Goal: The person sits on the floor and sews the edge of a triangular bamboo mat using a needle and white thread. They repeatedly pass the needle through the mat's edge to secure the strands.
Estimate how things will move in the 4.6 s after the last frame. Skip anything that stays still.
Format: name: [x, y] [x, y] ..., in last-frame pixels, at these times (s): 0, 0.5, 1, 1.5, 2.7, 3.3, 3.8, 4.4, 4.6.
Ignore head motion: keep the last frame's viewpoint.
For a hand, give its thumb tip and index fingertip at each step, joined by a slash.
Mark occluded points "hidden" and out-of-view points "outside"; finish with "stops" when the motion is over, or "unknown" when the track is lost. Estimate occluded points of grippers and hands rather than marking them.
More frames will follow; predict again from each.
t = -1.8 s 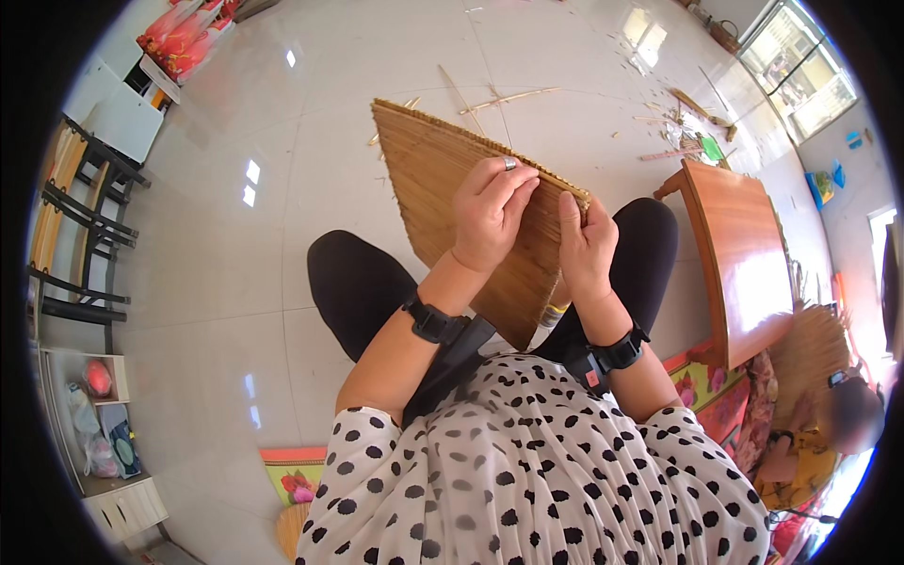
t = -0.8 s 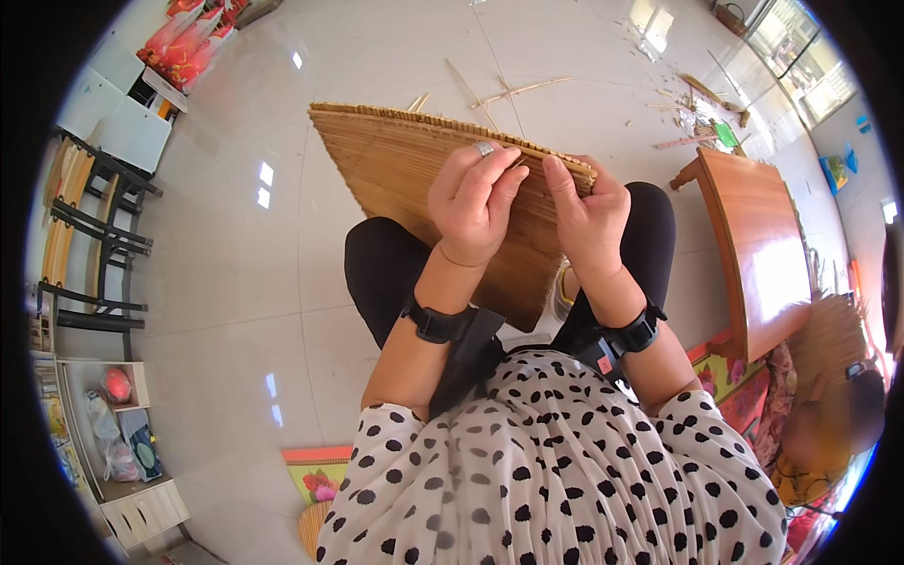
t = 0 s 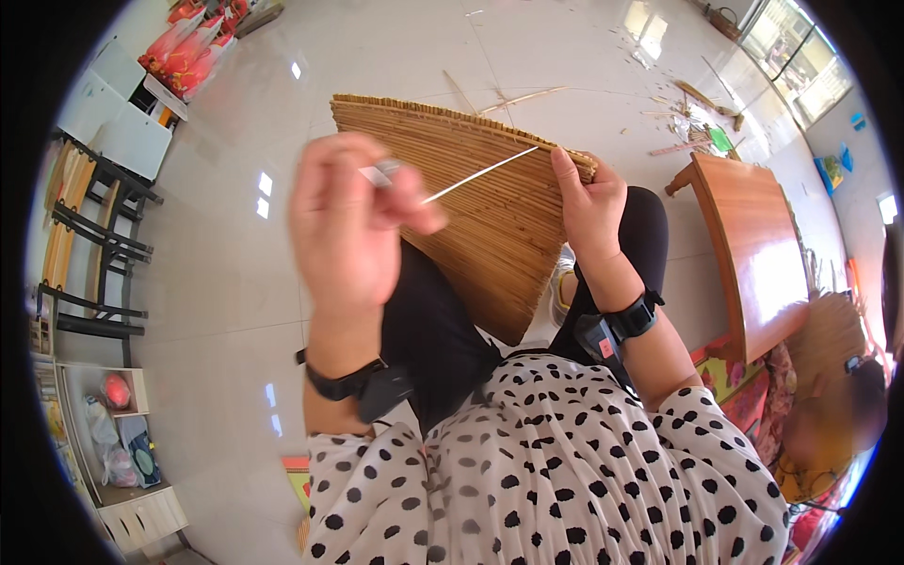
triangular bamboo mat: [477, 205] [467, 193] [452, 190] [470, 182] [457, 201] [474, 220] [453, 201] stops
needle with white thread: [452, 188] [464, 205] [483, 235] [452, 269] [510, 215] [475, 193] [516, 197] stops
left hand: [320, 163]/[342, 152] [409, 211]/[407, 193] [482, 251]/[482, 250] [423, 271]/[422, 269] [501, 231]/[510, 230] [451, 201]/[453, 196] [499, 228]/[507, 201] stops
right hand: [552, 151]/[550, 158] [539, 174]/[547, 169] [501, 233]/[517, 215] [494, 255]/[511, 227] [541, 202]/[546, 193] [533, 200]/[540, 191] [542, 193]/[546, 186] stops

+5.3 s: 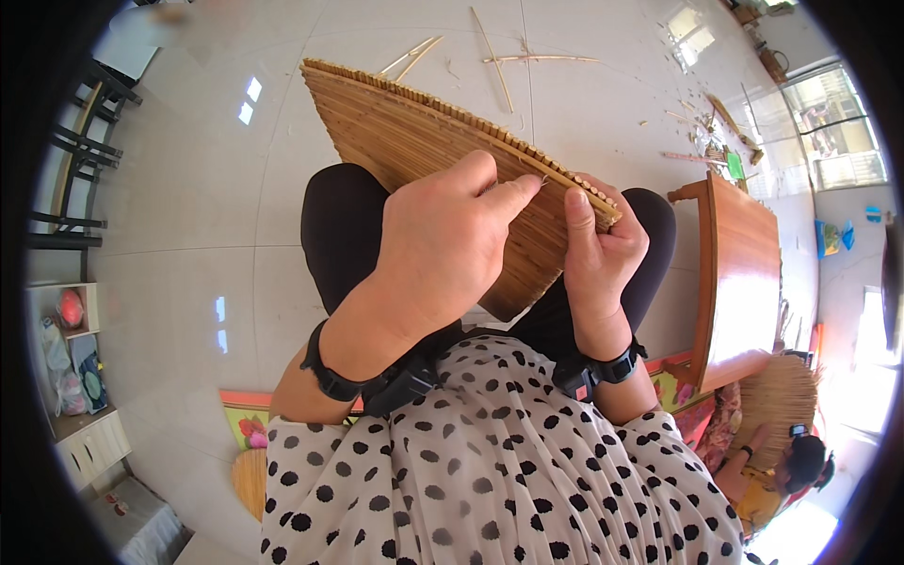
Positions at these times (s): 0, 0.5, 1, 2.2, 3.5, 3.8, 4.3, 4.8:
triangular bamboo mat: [455, 158] [439, 184] [421, 211] [432, 224] [424, 220] [434, 237] [465, 170] [518, 132]
needle with white thread: [544, 181] [475, 225] [437, 281] [416, 304] [482, 257] [494, 205] [507, 145] [534, 117]
left hand: [494, 217]/[525, 182] [457, 235]/[464, 229] [410, 293]/[416, 287] [369, 320]/[376, 312] [416, 283]/[403, 273] [378, 193]/[379, 180] [409, 174]/[408, 148] [502, 195]/[502, 165]
right hand: [562, 188]/[568, 177] [490, 237]/[507, 213] [452, 305]/[459, 267] [449, 314]/[451, 276] [444, 311]/[449, 275] [458, 283]/[450, 252] [544, 119]/[571, 82] [545, 113]/[590, 111]

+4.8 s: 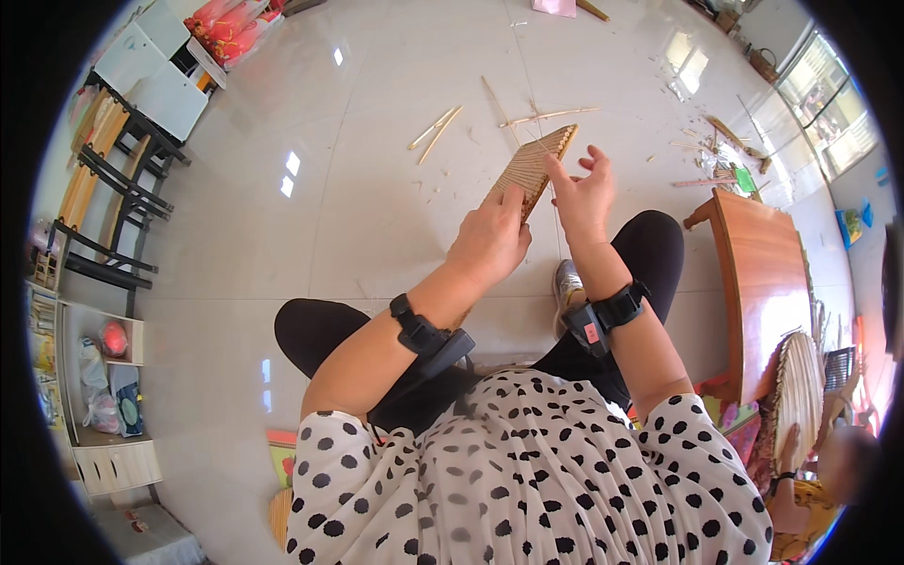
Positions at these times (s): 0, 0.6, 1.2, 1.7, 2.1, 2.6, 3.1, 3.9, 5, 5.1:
triangular bamboo mat: [525, 177] [531, 218] [549, 224] [551, 217] [523, 197] [525, 213] [532, 210] [529, 210] [478, 233] [476, 225]
needle with white thread: [531, 160] [551, 124] [557, 122] [510, 112] [359, 123] [583, 172] [587, 186] [582, 189] [456, 185] [453, 189]
left hand: [520, 230]/[516, 204] [544, 151]/[544, 147] [536, 108]/[540, 121] [431, 55]/[463, 61] [187, 140]/[209, 126] [541, 186]/[559, 170] [543, 209]/[565, 185] [537, 211]/[559, 188] [431, 198]/[438, 189] [427, 202]/[433, 195]
right hand: [544, 158]/[583, 152] [572, 140]/[578, 130] [628, 150]/[629, 145] [635, 147]/[633, 138] [589, 138]/[592, 115] [608, 176]/[602, 150] [613, 180]/[607, 153] [607, 183]/[603, 156] [481, 192]/[487, 176] [477, 198]/[484, 182]

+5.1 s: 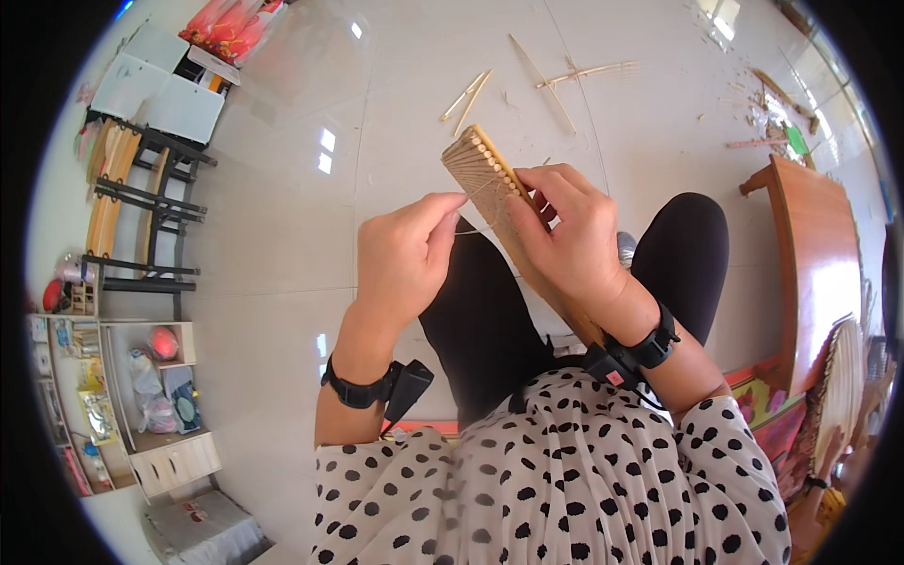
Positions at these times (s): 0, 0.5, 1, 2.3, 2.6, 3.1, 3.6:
triangular bamboo mat: [511, 233] [483, 202] [486, 194] [485, 198] [480, 197] [470, 201] [500, 253]
needle with white thread: [480, 192] [455, 218] [455, 234] [442, 242] [449, 238] [494, 177] [475, 225]
left hand: [452, 212]/[458, 202] [428, 238]/[439, 224] [435, 240]/[445, 223] [422, 244]/[426, 239] [435, 228]/[427, 229] [441, 220]/[423, 205] [422, 184]/[433, 163]
right hand: [510, 200]/[517, 180] [486, 232]/[493, 203] [485, 243]/[491, 207] [479, 253]/[477, 214] [476, 251]/[475, 211] [483, 236]/[482, 200] [519, 236]/[516, 202]

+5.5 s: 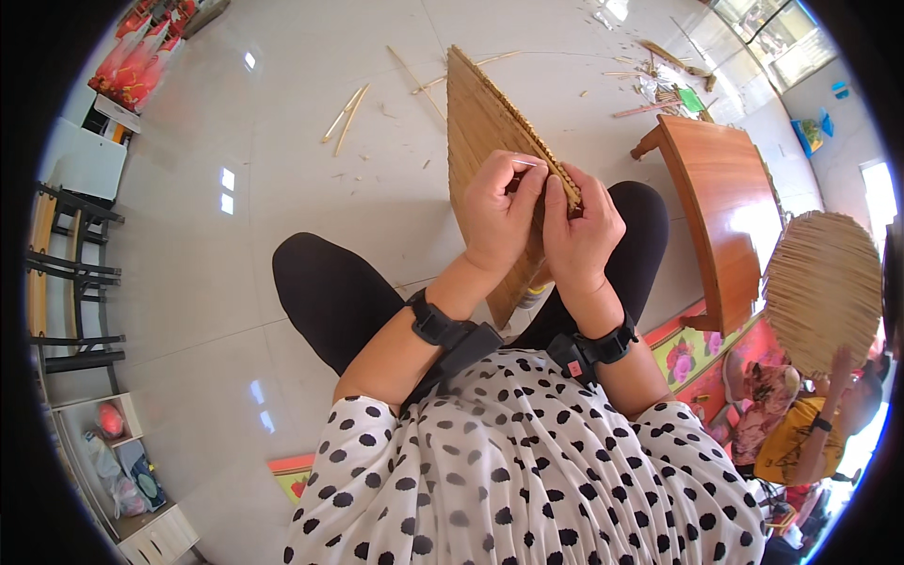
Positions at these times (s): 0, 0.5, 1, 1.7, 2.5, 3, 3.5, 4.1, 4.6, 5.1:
triangular bamboo mat: [492, 162] [459, 151] [459, 180] [407, 205] [420, 232] [405, 202] [421, 183] [412, 188] stops
needle with white thread: hidden hidden [378, 170] [417, 312] [426, 330] [426, 282] [492, 184] [493, 182] [495, 182] [488, 191]
left hand: [537, 169]/[537, 168] [491, 141]/[488, 150] [312, 143]/[330, 129] [366, 271]/[376, 266] [421, 327]/[429, 327] [403, 253]/[410, 247] [474, 210]/[480, 191] [471, 208]/[478, 192] [477, 208]/[484, 193] [468, 213]/[477, 203]
right hand: [553, 177]/[565, 167] [524, 154]/[534, 144] [529, 155]/[540, 143] [454, 247]/[470, 225] [449, 310]/[456, 276] [461, 246]/[471, 219] [515, 176]/[519, 170] [519, 178]/[521, 175] [521, 178]/[521, 175] [503, 191]/[508, 182]

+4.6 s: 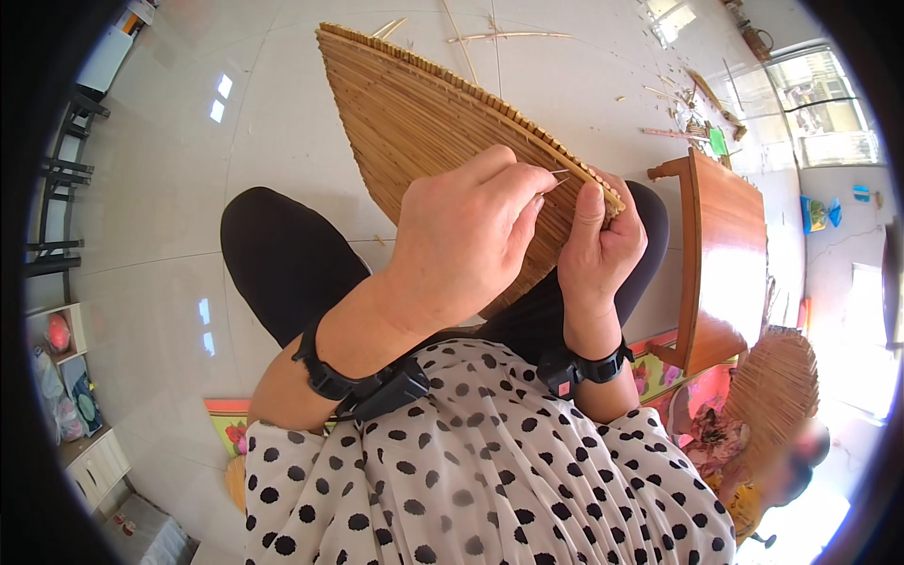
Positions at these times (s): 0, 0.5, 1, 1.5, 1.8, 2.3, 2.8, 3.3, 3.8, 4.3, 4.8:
triangular bamboo mat: [449, 148] [452, 146] [424, 165] [442, 156] [440, 149] [437, 147] [430, 157] [409, 194] [425, 203] [419, 213] [418, 209]
needle with white thread: [558, 175] [548, 182] [468, 203] [504, 185] [511, 182] [513, 179] [489, 201] [394, 279] [382, 308] [385, 313] [388, 317]
left hand: [528, 198]/[545, 184] [517, 201]/[533, 192] [435, 217]/[456, 201] [474, 202]/[496, 184] [486, 199]/[501, 183] [488, 196]/[502, 182] [454, 210]/[474, 197] [374, 298]/[373, 294] [362, 319]/[368, 309] [375, 314]/[383, 304] [371, 321]/[373, 303]
right hand: [582, 178]/[579, 173] [560, 187]/[566, 177] [497, 222]/[505, 190] [526, 201]/[530, 179] [535, 195]/[537, 176] [539, 193]/[536, 173] [501, 222]/[511, 193] [436, 286]/[449, 245] [438, 312]/[448, 257] [439, 322]/[438, 272] [438, 315]/[442, 264]

